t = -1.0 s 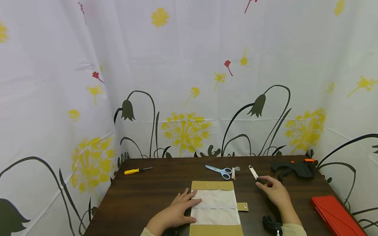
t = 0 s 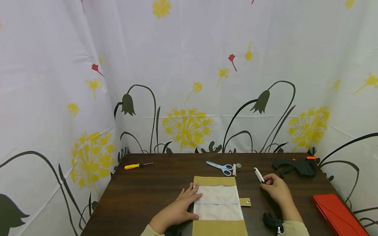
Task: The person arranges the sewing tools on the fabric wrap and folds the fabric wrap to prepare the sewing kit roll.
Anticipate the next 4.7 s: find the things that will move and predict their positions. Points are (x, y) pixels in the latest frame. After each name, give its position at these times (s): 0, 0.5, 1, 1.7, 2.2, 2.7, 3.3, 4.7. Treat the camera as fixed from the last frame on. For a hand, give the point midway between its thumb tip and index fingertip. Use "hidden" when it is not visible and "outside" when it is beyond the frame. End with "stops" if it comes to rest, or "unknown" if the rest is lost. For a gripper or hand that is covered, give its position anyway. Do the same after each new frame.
white sewing tool with dark cap: (260, 178) (263, 172) (257, 171) (221, 175) (212, 182) (206, 186) stops
right hand: (253, 181) (257, 172) (254, 169) (216, 167) (207, 174) (201, 178) stops

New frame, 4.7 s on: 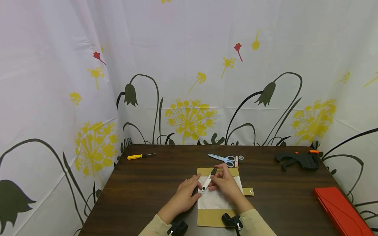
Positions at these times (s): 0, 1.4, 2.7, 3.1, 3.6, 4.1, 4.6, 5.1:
white sewing tool with dark cap: (209, 180) (203, 189) stops
small green thread bobbin: (241, 158) (241, 158) (241, 158) (241, 158) (241, 158) (241, 158) (245, 157) (252, 160)
left hand: (194, 191) (194, 190) (194, 190) (193, 189) (195, 188) (204, 192) stops
right hand: (205, 170) (198, 176) (222, 159) (245, 153) (238, 152) (232, 156) (236, 156) (246, 156)

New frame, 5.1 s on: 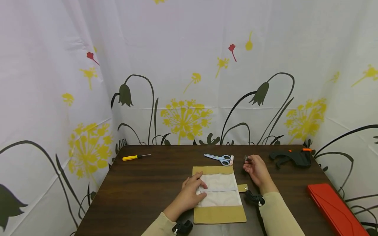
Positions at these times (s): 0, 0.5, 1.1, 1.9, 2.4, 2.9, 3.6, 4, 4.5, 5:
small green thread bobbin: (247, 159) (249, 157) (234, 157) (209, 174) (207, 179) (206, 184) (206, 185) (206, 187) stops
right hand: (241, 156) (245, 155) (229, 156) (203, 171) (201, 178) (200, 181) (199, 184) stops

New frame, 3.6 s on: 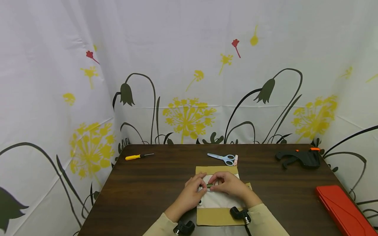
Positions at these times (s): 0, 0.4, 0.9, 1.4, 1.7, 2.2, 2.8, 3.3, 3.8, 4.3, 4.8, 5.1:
right hand: (202, 184) (201, 185) (202, 186) (202, 186) (201, 186) (201, 189) (202, 188) (202, 184) (217, 165) (246, 153) (240, 151) (230, 153)

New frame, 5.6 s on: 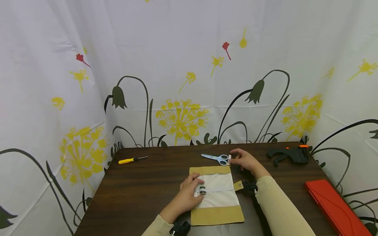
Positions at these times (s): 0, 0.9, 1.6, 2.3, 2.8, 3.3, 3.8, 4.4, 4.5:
small pink and white stick: (229, 159) (232, 162) (240, 158) (249, 155) (244, 151) (232, 151) (209, 170) (206, 175) (206, 176)
right hand: (222, 156) (225, 158) (233, 154) (241, 151) (236, 150) (224, 151) (203, 165) (199, 173) (199, 173)

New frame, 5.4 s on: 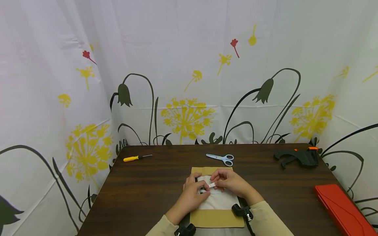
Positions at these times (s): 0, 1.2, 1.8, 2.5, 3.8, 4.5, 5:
small pink and white stick: (213, 184) (213, 188) (212, 190) stops
right hand: (205, 180) (203, 181) (202, 181) (202, 180) (203, 179) (210, 170) (231, 156)

